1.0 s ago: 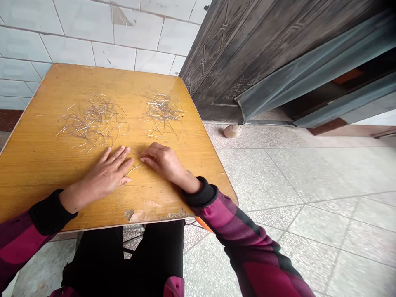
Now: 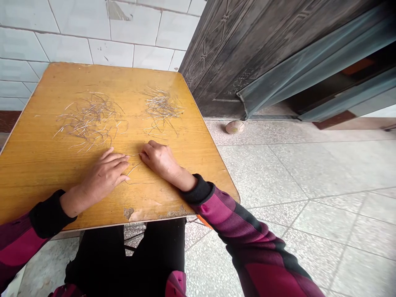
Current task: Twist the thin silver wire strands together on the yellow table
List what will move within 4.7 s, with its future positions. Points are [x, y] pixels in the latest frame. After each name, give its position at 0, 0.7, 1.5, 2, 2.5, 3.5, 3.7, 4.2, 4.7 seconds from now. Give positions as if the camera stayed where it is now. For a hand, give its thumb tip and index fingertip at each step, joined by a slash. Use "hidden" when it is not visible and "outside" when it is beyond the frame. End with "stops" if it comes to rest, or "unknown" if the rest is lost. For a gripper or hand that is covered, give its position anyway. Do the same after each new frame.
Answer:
thin silver wire strand: [134, 167] [133, 169] [129, 172] [129, 172] [130, 166] [142, 137] hidden hidden hidden
thin silver wire strand: hidden hidden hidden hidden hidden hidden [124, 160] [126, 158] [133, 163]
left hand: [128, 174]/[131, 166] [127, 174]/[131, 165] [97, 144]/[100, 137] [90, 140]/[91, 138] [94, 144]/[95, 144] [102, 155]/[103, 162] [116, 167]/[115, 175] [109, 154]/[116, 149] [77, 143]/[87, 143]
right hand: [142, 152]/[144, 154] [143, 186]/[148, 175] [154, 169]/[158, 166] [145, 184]/[150, 187] [148, 173]/[151, 178] [141, 151]/[140, 151] [129, 155]/[126, 150] [128, 157]/[125, 156] [132, 152]/[130, 153]

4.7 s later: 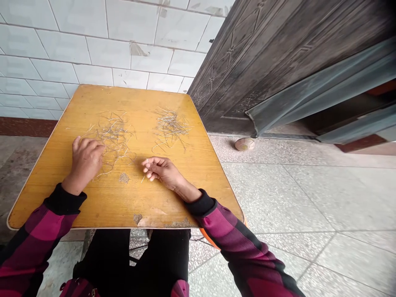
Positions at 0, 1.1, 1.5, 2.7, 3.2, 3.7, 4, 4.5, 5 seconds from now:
thin silver wire strand: [145, 174] [149, 171] [147, 172] [141, 172] [140, 171] [149, 167] [149, 165] [148, 172] [151, 169]
left hand: [100, 153]/[107, 153] [121, 164]/[126, 161] [143, 181]/[144, 183] [133, 175]/[135, 176] [125, 172]/[125, 177] [144, 169]/[146, 170] [145, 164]/[144, 168] [142, 160]/[142, 165] [143, 160]/[143, 165]
right hand: [146, 165]/[143, 165] [155, 161]/[152, 160] [144, 177]/[142, 174] [150, 175]/[146, 174] [155, 173]/[151, 175] [154, 170]/[152, 170] [152, 172]/[151, 167] [153, 175]/[156, 180] [157, 171]/[159, 175]

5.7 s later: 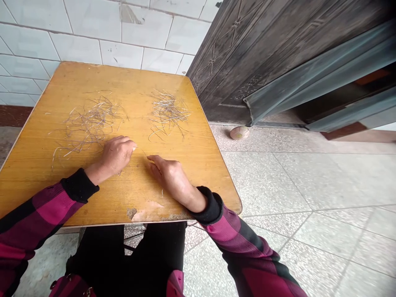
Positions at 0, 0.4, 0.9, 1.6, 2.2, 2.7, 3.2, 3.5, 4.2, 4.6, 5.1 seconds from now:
thin silver wire strand: [142, 155] [138, 162] [134, 165] [131, 165] [133, 163] [133, 161] [131, 161] [132, 159] [135, 159] stops
left hand: [133, 146]/[133, 153] [130, 145]/[132, 150] [133, 149]/[133, 155] [130, 149]/[132, 154] [134, 150]/[134, 158] [135, 150]/[136, 157] [122, 147]/[131, 142] [119, 181]/[130, 169] [127, 197]/[129, 176] stops
right hand: [151, 163]/[147, 159] [144, 174]/[138, 167] [138, 182]/[129, 175] [136, 182]/[127, 178] [139, 177]/[121, 177] [132, 179]/[121, 177] [136, 177]/[122, 172] [135, 177]/[121, 175] [137, 177]/[133, 181] [141, 172]/[141, 173] [131, 174]/[134, 175]

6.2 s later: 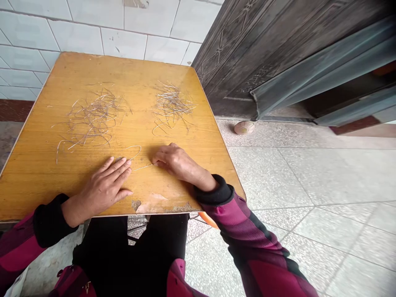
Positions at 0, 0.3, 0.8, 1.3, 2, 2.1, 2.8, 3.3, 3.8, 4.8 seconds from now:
thin silver wire strand: [139, 151] [137, 149] [130, 151] [135, 149] [135, 147] [136, 147] [145, 140] [143, 146] [143, 147] [143, 153]
left hand: [131, 189]/[134, 171] [128, 186]/[135, 171] [127, 157]/[129, 144] [131, 148]/[130, 153] [131, 139]/[129, 146] [132, 139]/[130, 146] [132, 146]/[132, 155] [133, 152]/[133, 161] [135, 156]/[133, 165] [131, 160]/[130, 168]
right hand: [157, 159]/[156, 165] [167, 146]/[165, 150] [138, 153]/[136, 142] [142, 149]/[139, 151] [140, 152]/[140, 152] [140, 152]/[140, 152] [147, 141]/[149, 144] [146, 145]/[149, 147] [146, 143]/[151, 145] [145, 146]/[148, 149]

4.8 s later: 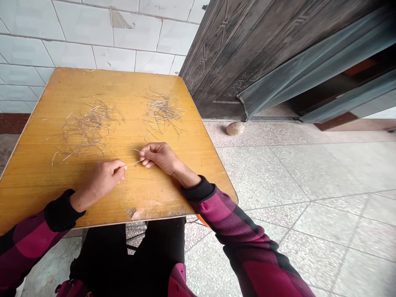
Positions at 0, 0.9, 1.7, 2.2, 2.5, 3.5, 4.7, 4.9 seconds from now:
thin silver wire strand: [136, 161] [139, 164] [139, 164] [133, 149] [132, 160] [139, 150] [138, 169] [138, 169]
left hand: [125, 168]/[124, 175] [126, 169]/[125, 173] [126, 161]/[125, 174] [127, 158]/[126, 163] [127, 158]/[127, 162] [128, 166]/[124, 175] [133, 175]/[132, 154] [113, 156]/[115, 146]
right hand: [138, 154]/[141, 156] [150, 185]/[152, 184] [145, 174]/[140, 175] [145, 155]/[144, 153] [141, 155]/[140, 155] [157, 144]/[160, 142] [166, 158]/[168, 158] [165, 168]/[167, 166]

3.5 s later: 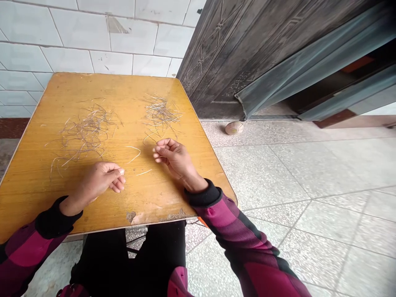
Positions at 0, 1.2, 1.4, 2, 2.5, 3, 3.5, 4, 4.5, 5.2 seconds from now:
thin silver wire strand: [137, 154] [136, 173] [136, 173] [136, 173] [132, 172] [147, 133] hidden hidden hidden hidden
thin silver wire strand: hidden hidden hidden hidden hidden hidden hidden [99, 136] [113, 130] [125, 182]
left hand: [126, 170]/[123, 179] [132, 180]/[131, 158] [112, 161]/[113, 151] [61, 139]/[66, 134] [53, 141]/[56, 141] [87, 150]/[88, 149] [92, 146]/[93, 150] [96, 150]/[97, 152] [96, 150]/[96, 151] [112, 161]/[115, 162]
right hand: [154, 148]/[158, 145] [164, 162]/[166, 161] [164, 172]/[166, 169] [156, 185]/[153, 183] [152, 177]/[154, 182] [158, 132]/[160, 136] [110, 137]/[114, 141] [99, 137]/[102, 143] [111, 130]/[120, 136] [132, 185]/[133, 186]

